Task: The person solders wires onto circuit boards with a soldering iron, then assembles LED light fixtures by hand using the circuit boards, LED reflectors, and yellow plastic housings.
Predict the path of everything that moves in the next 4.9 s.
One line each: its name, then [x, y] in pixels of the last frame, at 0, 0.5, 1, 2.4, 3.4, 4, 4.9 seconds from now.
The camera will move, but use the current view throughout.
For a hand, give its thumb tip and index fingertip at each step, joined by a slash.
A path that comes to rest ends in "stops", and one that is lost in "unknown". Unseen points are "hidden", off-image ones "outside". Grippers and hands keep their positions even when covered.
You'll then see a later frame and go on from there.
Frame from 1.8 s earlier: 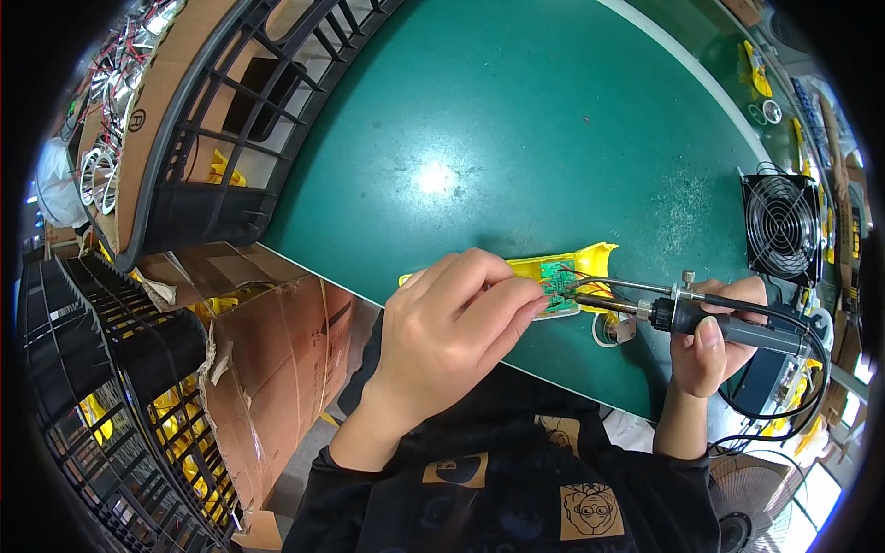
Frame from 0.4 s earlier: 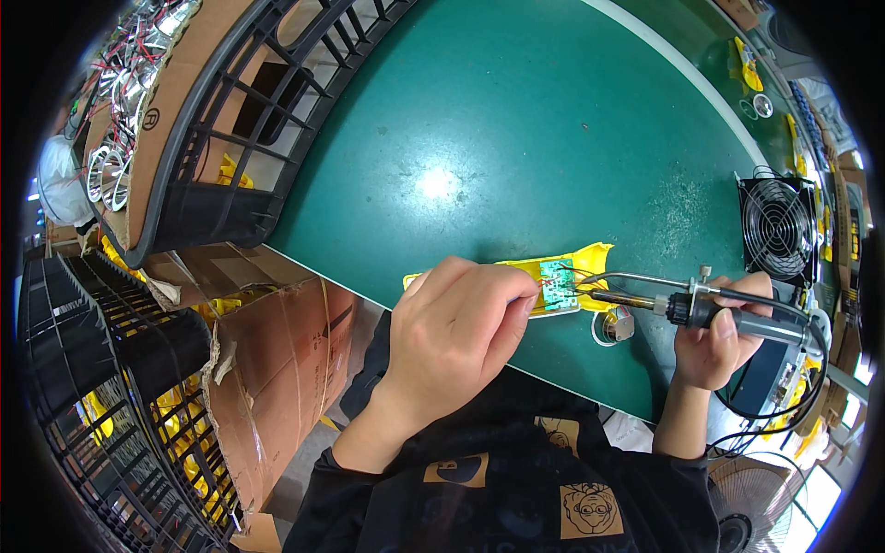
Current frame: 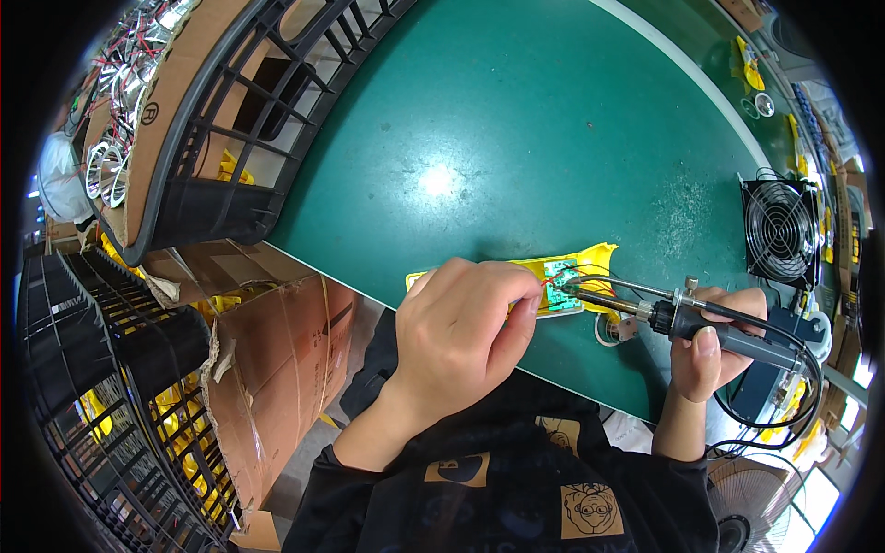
soldering iron with solder feeder: [684, 321] [691, 317] [697, 311] [682, 313] [717, 306] [725, 295] [743, 300]
yellow housing with circuit board and reflector: [532, 279] [531, 278] [534, 281] hidden [535, 283] [527, 278] [567, 95]
left hand: [523, 293]/[523, 292] [527, 296]/[533, 283] [533, 310]/[538, 304] unknown
right hand: [702, 332]/[712, 306] [713, 326]/[722, 304] [720, 318]/[726, 299] [703, 321]/[716, 300] [743, 311]/[749, 293] [755, 295]/[752, 277] [751, 306]/[751, 300]

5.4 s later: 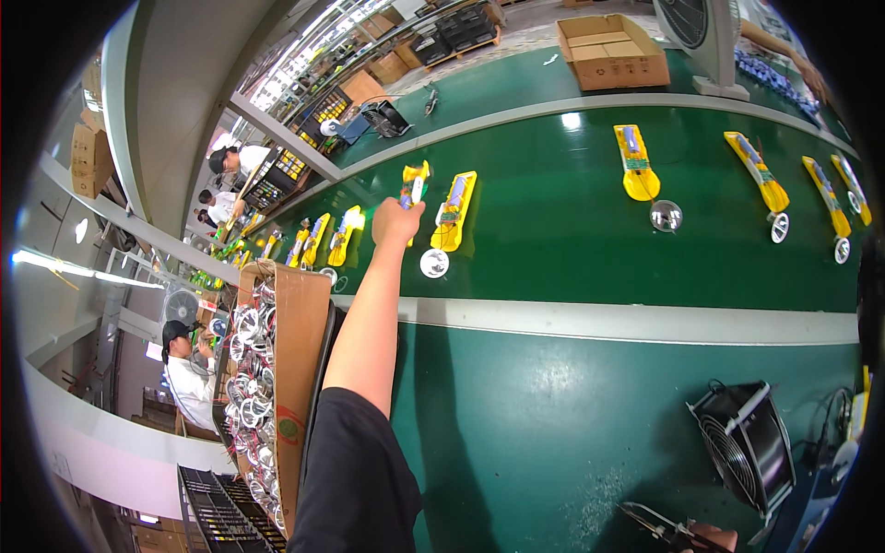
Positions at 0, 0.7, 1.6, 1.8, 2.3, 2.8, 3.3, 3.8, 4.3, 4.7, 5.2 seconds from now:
soldering iron with solder feeder: [687, 539] hidden [745, 482] [747, 462] [755, 471] [764, 489] [756, 521] [748, 531] outside outside outside
yellow housing with circuit board and reflector: [412, 194] [406, 223] [406, 223] [406, 223] [406, 223] [406, 223] [406, 223] [406, 223] [406, 223] hidden hidden
yellow housing with circuit board and reflector: [344, 235] [344, 235] [489, 291] [504, 486] outside [478, 544] outside [493, 551] [496, 552] outside outside
left hand: [423, 205]/[404, 209] [348, 227]/[324, 226] [492, 269]/[501, 237] [514, 429]/[542, 426] [508, 538]/[517, 535] [499, 543]/[477, 522] outside outside outside outside outside
right hand: [683, 552]/[695, 537] [701, 546]/[709, 536] [734, 474]/[743, 462] [743, 458]/[746, 451] [745, 469]/[749, 457] [767, 483]/[769, 474] [770, 522]/[765, 518] [759, 536]/[757, 528] outside outside outside

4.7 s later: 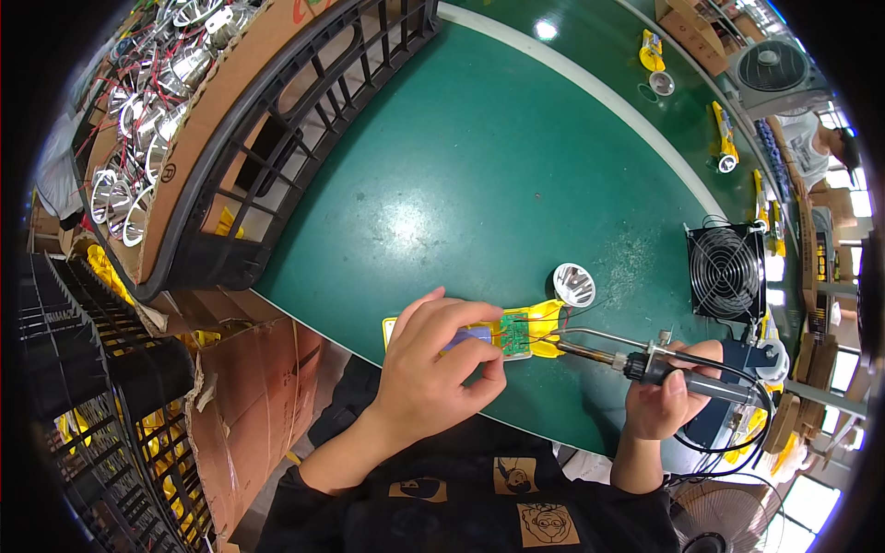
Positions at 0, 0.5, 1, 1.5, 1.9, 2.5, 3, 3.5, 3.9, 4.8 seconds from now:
soldering iron with solder feeder: [655, 371] [625, 364] [623, 362] [628, 363] [623, 365] [639, 359] [669, 350] [663, 351] [665, 353] [639, 364]
left hand: [489, 354]/[485, 354] [488, 352]/[486, 353] [488, 352]/[486, 353] [488, 354]/[485, 353] [487, 353]/[485, 354] [487, 351]/[485, 352] [492, 344]/[490, 343] [488, 341]/[486, 337] [440, 393]/[463, 380] [481, 358]/[481, 359]
right hand: [677, 372]/[683, 357] [642, 366]/[652, 355] [639, 363]/[649, 350] [646, 366]/[655, 354] [641, 367]/[652, 355] [661, 358]/[670, 348] [690, 353]/[693, 339] [684, 350]/[688, 341] [687, 353]/[688, 339] [656, 366]/[668, 353]

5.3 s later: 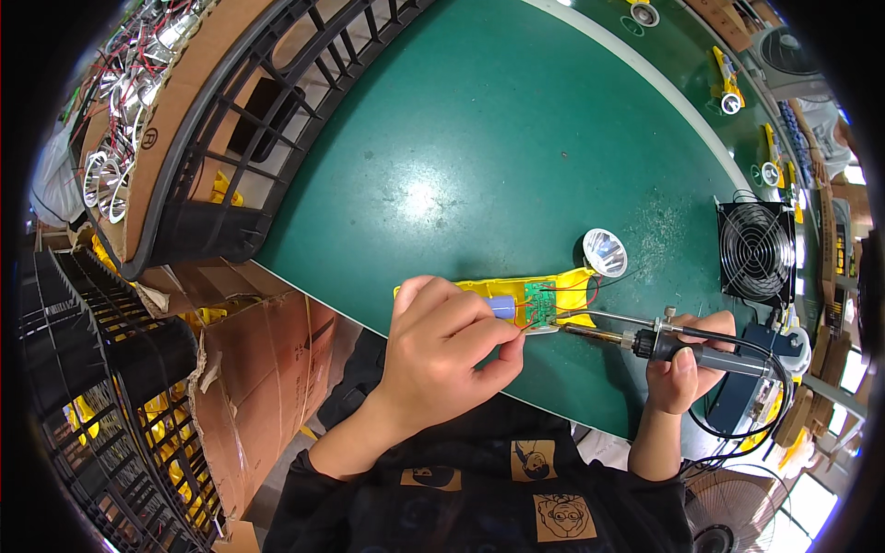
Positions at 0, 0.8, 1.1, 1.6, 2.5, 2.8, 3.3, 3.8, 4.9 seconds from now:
soldering iron with solder feeder: [664, 347] [672, 343] [672, 342] [654, 339] [682, 328] [681, 324] [691, 316] [722, 295] [700, 294]
yellow housing with circuit board and reflector: [503, 303] [504, 303] [504, 303] [504, 302] [503, 301] [508, 299] [504, 293] [502, 236] outside
right hand: [685, 352]/[690, 333] [690, 345]/[696, 328] [697, 344]/[701, 325] [675, 342]/[681, 323] [708, 327]/[707, 314] [705, 324]/[703, 307] [717, 314]/[715, 303] [740, 297]/[734, 294] [716, 308]/[704, 302]

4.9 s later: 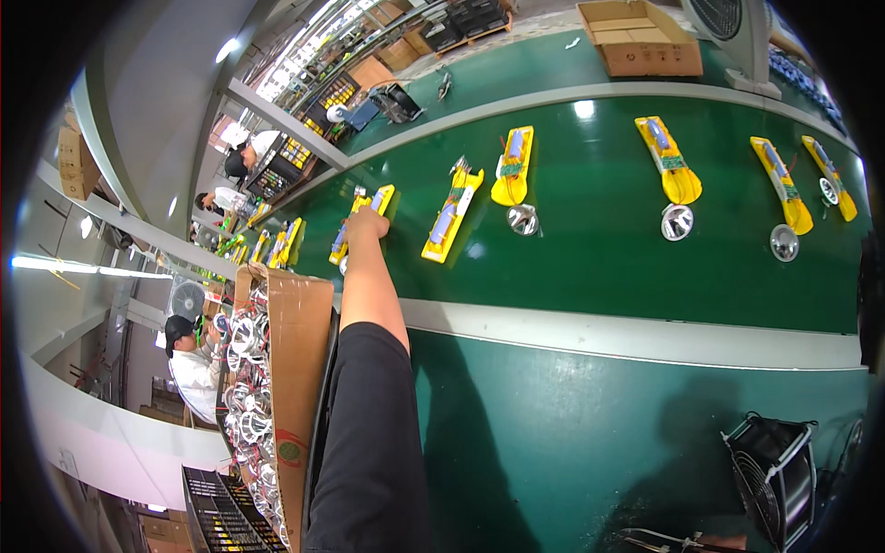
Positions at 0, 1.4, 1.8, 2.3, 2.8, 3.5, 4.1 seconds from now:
soldering iron with solder feeder: [691, 545] [773, 537] [769, 525] outside outside outside outside
yellow housing with circuit board and reflector: [378, 206] outside outside outside outside outside outside
left hand: [382, 221]/[364, 214] outside/[529, 548] outside/[497, 532] outside outside outside outside
right hand: outside/[703, 545] [784, 540]/[780, 532] [785, 526]/[778, 524] unknown

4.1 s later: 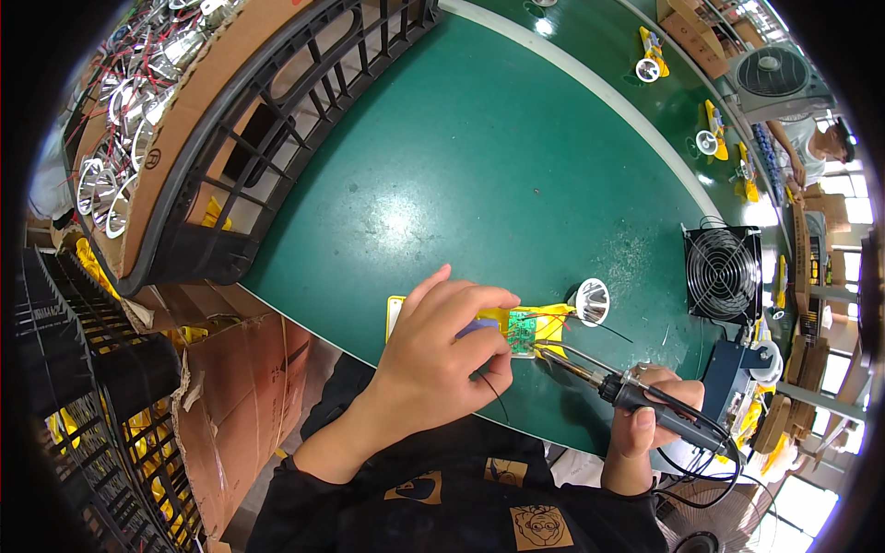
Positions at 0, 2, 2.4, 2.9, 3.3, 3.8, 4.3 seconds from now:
soldering iron with solder feeder: [631, 397] [628, 388] [661, 387] [655, 395] [649, 396] [648, 391] [652, 382]
left hand: [496, 350]/[491, 350] [498, 352]/[496, 354] [496, 351]/[496, 350] [494, 341]/[496, 340] [446, 392]/[463, 376] [473, 393]/[486, 386] [490, 357]/[490, 361]
right hand: [643, 410]/[659, 389] [639, 400]/[657, 384] [685, 401]/[692, 381] [674, 406]/[681, 387] [660, 407]/[674, 385] [663, 396]/[674, 373] [669, 391]/[678, 371]

